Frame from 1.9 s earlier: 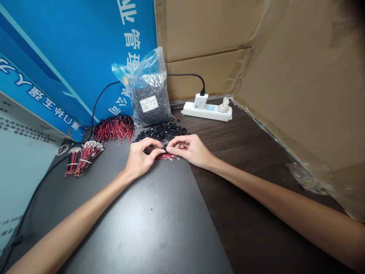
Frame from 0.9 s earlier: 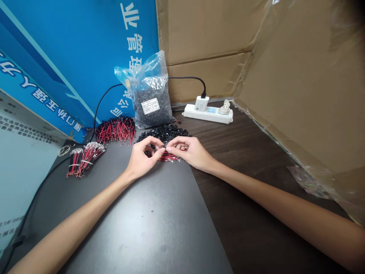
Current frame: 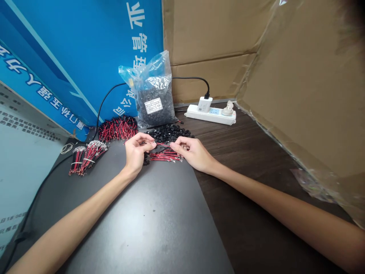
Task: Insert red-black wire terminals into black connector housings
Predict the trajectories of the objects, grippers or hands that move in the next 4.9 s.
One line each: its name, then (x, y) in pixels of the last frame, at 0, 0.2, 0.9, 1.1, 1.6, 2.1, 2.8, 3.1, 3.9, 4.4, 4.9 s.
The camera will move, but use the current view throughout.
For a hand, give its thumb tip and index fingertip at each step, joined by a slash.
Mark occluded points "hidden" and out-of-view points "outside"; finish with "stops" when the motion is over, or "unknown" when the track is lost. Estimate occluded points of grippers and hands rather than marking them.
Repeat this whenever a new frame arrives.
red wire with terminal: (164, 144) (162, 143) (161, 142) (162, 143) (163, 142) (164, 142) (163, 143) (163, 143) (166, 141) (160, 141) (127, 125)
left hand: (156, 144)/(152, 142) (152, 142)/(148, 140) (150, 141)/(147, 139) (152, 142)/(149, 139) (153, 141)/(150, 139) (154, 142)/(150, 140) (154, 142)/(150, 140) (154, 142)/(150, 140) (157, 143)/(153, 142) (152, 141)/(149, 140) (123, 122)/(125, 121)
right hand: (168, 143)/(178, 154) (170, 142)/(182, 153) (169, 150)/(168, 148) (169, 146)/(170, 149) (170, 145)/(174, 149) (171, 144)/(173, 150) (170, 148)/(173, 148) (169, 148)/(172, 149) (176, 141)/(177, 142) (179, 142)/(179, 143) (170, 156)/(160, 152)

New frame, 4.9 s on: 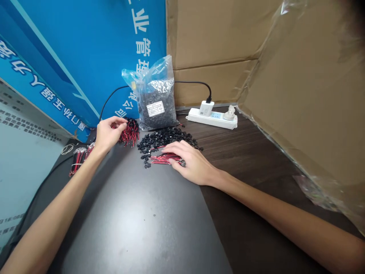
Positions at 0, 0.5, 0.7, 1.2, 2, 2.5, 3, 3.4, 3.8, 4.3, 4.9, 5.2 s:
black connector housing: hidden hidden hidden (158, 149) (163, 139) (163, 139) (162, 138) (162, 138) (163, 141) (169, 144) stops
black wire with terminal: hidden hidden hidden hidden hidden (172, 147) (174, 144) (175, 144) (176, 143) (179, 147) stops
left hand: (125, 124)/(127, 123) (138, 129)/(140, 129) (152, 138)/(153, 138) (156, 150)/(159, 152) (162, 141)/(164, 141) (161, 141)/(163, 139) (160, 140)/(161, 139) (161, 141)/(163, 140) (163, 142)/(164, 141) (166, 146)/(172, 145) (170, 148)/(170, 146) (169, 147)/(168, 146)
right hand: (172, 159)/(162, 155) (175, 155)/(168, 156) (176, 154)/(170, 154) (182, 150)/(174, 150) (178, 149)/(175, 148) (180, 147)/(172, 148) (180, 142)/(173, 147) (178, 143)/(173, 148) (178, 142)/(176, 146) (175, 147)/(178, 146) (175, 147)/(178, 141) (175, 148)/(178, 142)

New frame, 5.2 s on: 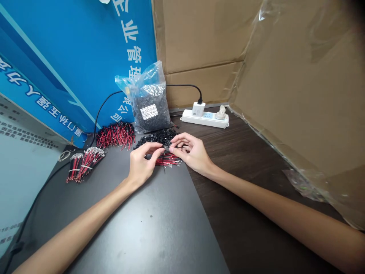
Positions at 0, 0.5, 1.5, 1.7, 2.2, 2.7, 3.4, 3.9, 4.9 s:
black connector housing: (165, 148) (165, 148) (165, 148) (165, 148) (166, 148) (166, 149) (166, 149) (167, 151) (144, 138)
black wire with terminal: (174, 148) (175, 149) (175, 149) (174, 149) (175, 149) (174, 149) (174, 150) (174, 151) (154, 140)
left hand: (163, 149)/(162, 148) (165, 151)/(163, 148) (164, 150)/(163, 147) (163, 150)/(163, 147) (164, 151)/(164, 149) (165, 152)/(165, 150) (165, 153)/(168, 152) (166, 155)/(169, 155) (145, 140)/(143, 138)
right hand: (169, 149)/(171, 143) (169, 148)/(172, 144) (169, 149)/(172, 145) (169, 149)/(172, 146) (169, 150)/(172, 148) (168, 151)/(171, 149) (168, 152)/(168, 146) (168, 151)/(168, 150) (173, 164)/(164, 155)

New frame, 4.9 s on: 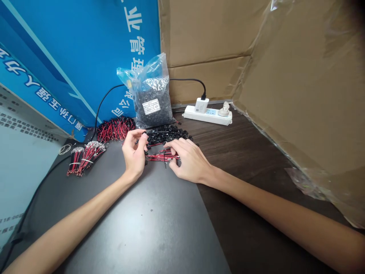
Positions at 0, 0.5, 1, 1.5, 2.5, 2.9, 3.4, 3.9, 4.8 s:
black connector housing: (145, 132) (146, 133) (148, 133) (149, 134) (151, 135) (151, 135) (152, 135) (149, 134) (161, 140)
red wire with terminal: hidden hidden hidden hidden hidden hidden (166, 156) (175, 140) (178, 139)
left hand: (146, 134)/(145, 133) (147, 134)/(147, 134) (149, 135)/(148, 135) (150, 135)/(149, 135) (151, 136)/(151, 136) (152, 137)/(151, 136) (153, 138)/(151, 137) (148, 136)/(148, 135) (162, 143)/(162, 139)
right hand: (174, 160)/(165, 151) (174, 159)/(164, 151) (173, 156)/(165, 147) (172, 159)/(171, 159) (172, 157)/(172, 160) (173, 155)/(173, 158) (170, 158)/(172, 162) (181, 145)/(181, 149) (175, 137)/(179, 136)

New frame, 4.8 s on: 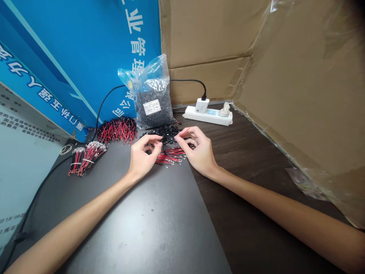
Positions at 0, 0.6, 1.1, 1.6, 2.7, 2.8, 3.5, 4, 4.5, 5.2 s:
black connector housing: (162, 140) (165, 142) (164, 142) (165, 142) (167, 143) stops
red wire with terminal: (179, 139) (177, 143) (177, 144) (177, 144) (179, 143) (179, 143) (178, 144) stops
left hand: (163, 143)/(163, 139) (164, 145)/(165, 142) (164, 144)/(164, 141) (163, 145)/(164, 141) (167, 145)/(167, 143) stops
right hand: (176, 138)/(180, 136) (171, 141)/(177, 142) (171, 144)/(174, 136) (169, 145)/(171, 138) (170, 143)/(172, 140) (169, 144)/(172, 140) (170, 145)/(171, 141) (170, 146)/(170, 143) (169, 145)/(170, 147) (169, 145)/(169, 147)

